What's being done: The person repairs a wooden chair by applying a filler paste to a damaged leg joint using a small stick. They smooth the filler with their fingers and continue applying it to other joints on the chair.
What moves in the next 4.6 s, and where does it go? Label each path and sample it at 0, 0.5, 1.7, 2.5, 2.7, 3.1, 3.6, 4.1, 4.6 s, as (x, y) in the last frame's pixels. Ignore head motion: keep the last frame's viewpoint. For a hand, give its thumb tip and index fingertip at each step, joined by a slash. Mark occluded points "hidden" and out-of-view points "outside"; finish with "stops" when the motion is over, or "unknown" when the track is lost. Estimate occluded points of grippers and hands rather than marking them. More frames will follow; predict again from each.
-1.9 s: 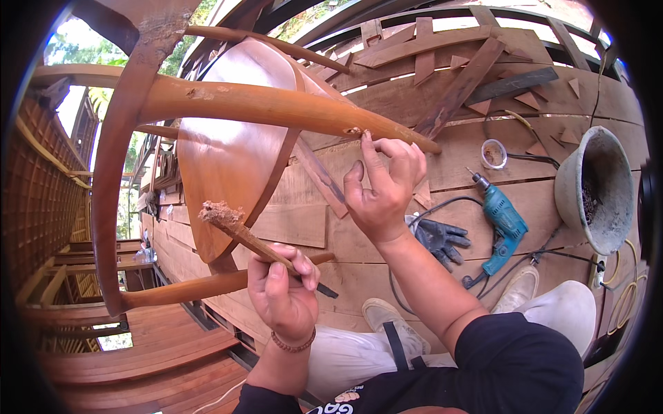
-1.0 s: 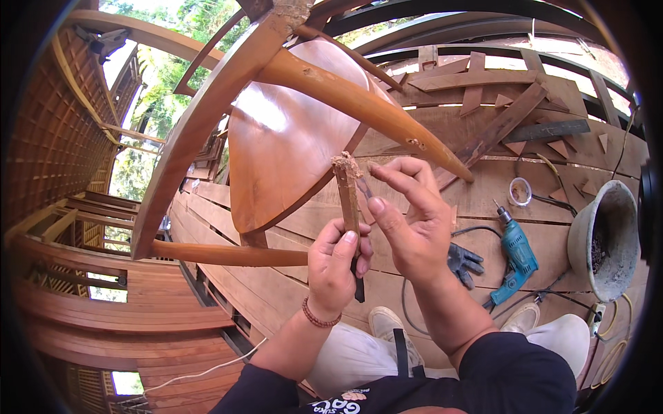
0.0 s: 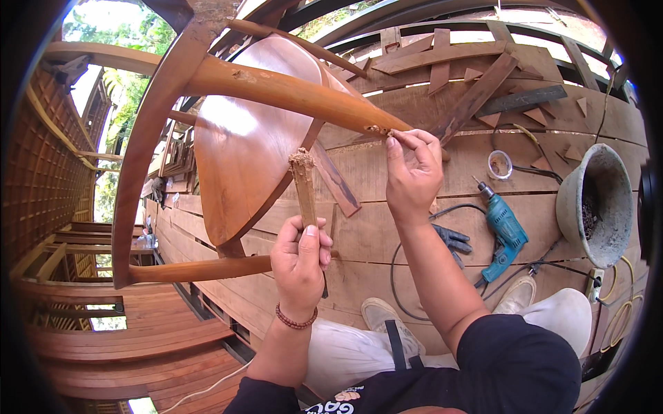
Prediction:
flat filler stick with black handle end: (308, 212) (308, 212) (313, 212) (323, 212) (326, 212) (342, 211) (361, 213) (353, 230) (318, 229)
left hand: (308, 225)/(320, 221) (309, 228)/(320, 224) (314, 228)/(325, 221) (323, 230)/(336, 224) (327, 229)/(337, 224) (339, 226)/(350, 225) (355, 228)/(367, 226) (346, 238)/(361, 241) (310, 239)/(327, 243)
right hand: (391, 140)/(393, 133) (382, 140)/(389, 131) (382, 172)/(380, 139) (345, 192)/(334, 166) (343, 189)/(340, 168) (358, 170)/(361, 148) (375, 175)/(371, 158) (376, 164)/(373, 160) (400, 153)/(394, 134)

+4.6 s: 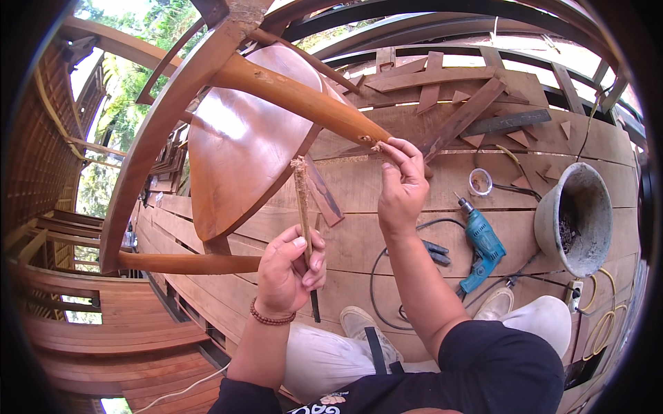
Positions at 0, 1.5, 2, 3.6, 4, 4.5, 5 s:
right hand: (386, 164)/(382, 146) (361, 177)/(367, 150) (363, 180)/(376, 144) (368, 183)/(365, 154) (366, 179)/(364, 149) (361, 176)/(364, 143) (358, 176)/(359, 145)

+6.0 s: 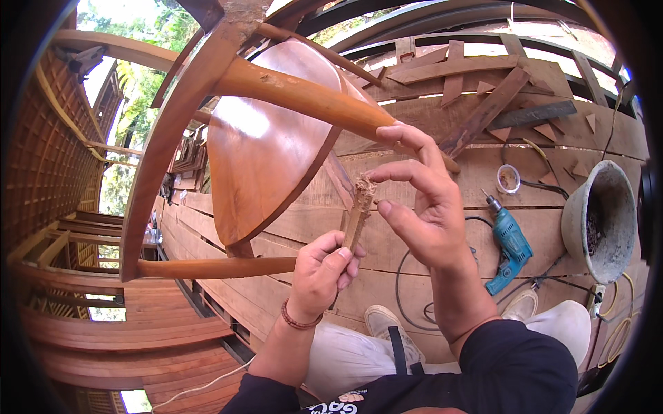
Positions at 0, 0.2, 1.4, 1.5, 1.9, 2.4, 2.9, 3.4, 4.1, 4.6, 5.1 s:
flat filler stick with black handle end: (350, 234) (352, 233) (331, 225) (331, 224) (330, 229) (333, 227) stops
left hand: (344, 247)/(358, 249) (344, 247)/(360, 250) (328, 237)/(340, 236) (328, 237)/(340, 237) (327, 242)/(340, 242) (331, 241)/(343, 240) (329, 242)/(341, 241) (329, 242)/(342, 241) (332, 237)/(345, 238) (329, 241)/(342, 241) (335, 239)/(348, 239)
right hand: (386, 205)/(372, 179) (380, 203)/(373, 176) (383, 183)/(396, 139) (377, 185)/(395, 138) (373, 183)/(393, 141) (382, 184)/(391, 142) (383, 182)/(386, 148) (382, 181)/(384, 142) (390, 180)/(388, 143) (378, 179)/(385, 142) (383, 182)/(384, 146)

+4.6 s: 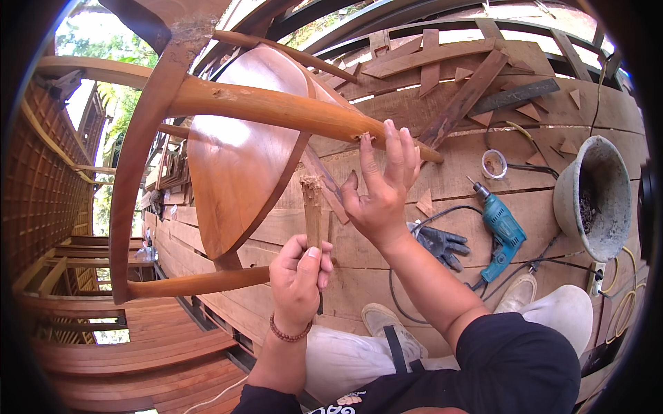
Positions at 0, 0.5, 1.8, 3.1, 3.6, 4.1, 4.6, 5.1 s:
flat filler stick with black handle end: (314, 233) (317, 232) (332, 217) (339, 204) (334, 205) (315, 207) (296, 210) (295, 210)
left hand: (311, 247)/(325, 246) (317, 245)/(331, 243) (328, 233)/(339, 232) (339, 225)/(328, 195) (335, 230)/(324, 190) (318, 227)/(305, 192) (305, 236)/(287, 200) (303, 239)/(289, 205)
right hand: (357, 179)/(359, 141) (362, 181)/(359, 145) (373, 181)/(368, 144) (386, 149)/(374, 131) (381, 167)/(371, 135) (388, 172)/(371, 139) (375, 169)/(374, 140) (364, 179)/(368, 137)

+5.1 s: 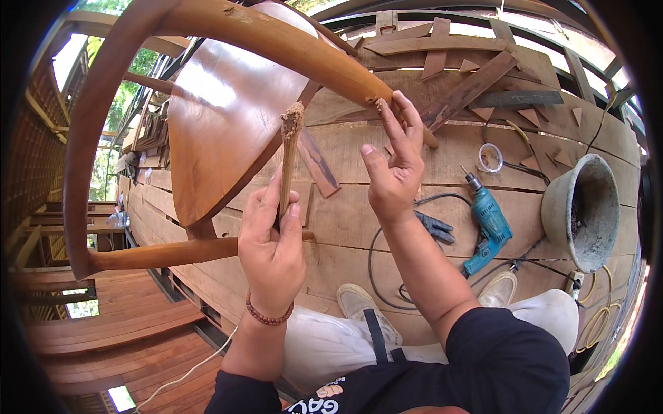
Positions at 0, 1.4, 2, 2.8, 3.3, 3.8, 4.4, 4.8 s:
right hand: (366, 149)/(378, 104) (356, 151)/(366, 105) (379, 152)/(399, 111) (361, 154)/(376, 108) (369, 150)/(387, 105) (371, 152)/(377, 116) (366, 153)/(372, 112) (369, 149)/(382, 108)

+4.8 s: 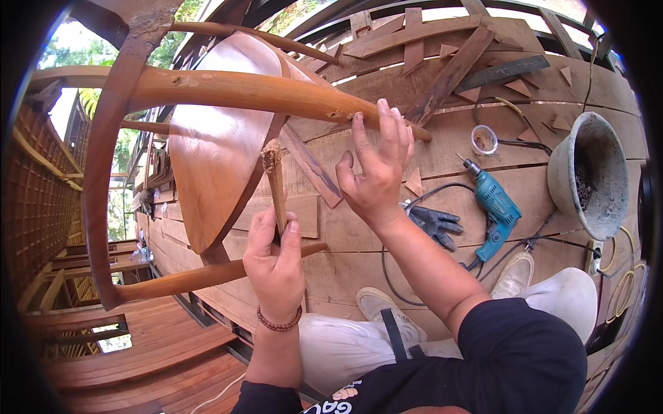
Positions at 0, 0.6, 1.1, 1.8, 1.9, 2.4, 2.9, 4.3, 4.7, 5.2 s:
flat filler stick with black handle end: (279, 202) (280, 201) (276, 203) (315, 215) (337, 256) (429, 292) (328, 392) (281, 372) (280, 363) (289, 356)
left hand: (290, 224)/(278, 192) (292, 223)/(278, 191) (288, 225)/(275, 194) (321, 235)/(314, 206) (344, 266)/(338, 238) (424, 309)/(414, 294) (343, 379)/(349, 358) (305, 366)/(305, 345) (307, 362)/(300, 337) (311, 358)/(306, 334)
right hand: (353, 158)/(354, 117) (353, 161)/(354, 122) (353, 148)/(349, 109) (341, 185)/(343, 162) (316, 230)/(310, 211) (285, 270)/(246, 268) (273, 263)/(232, 268) (234, 262)/(231, 240) (235, 263)/(226, 251) (237, 267)/(233, 249)

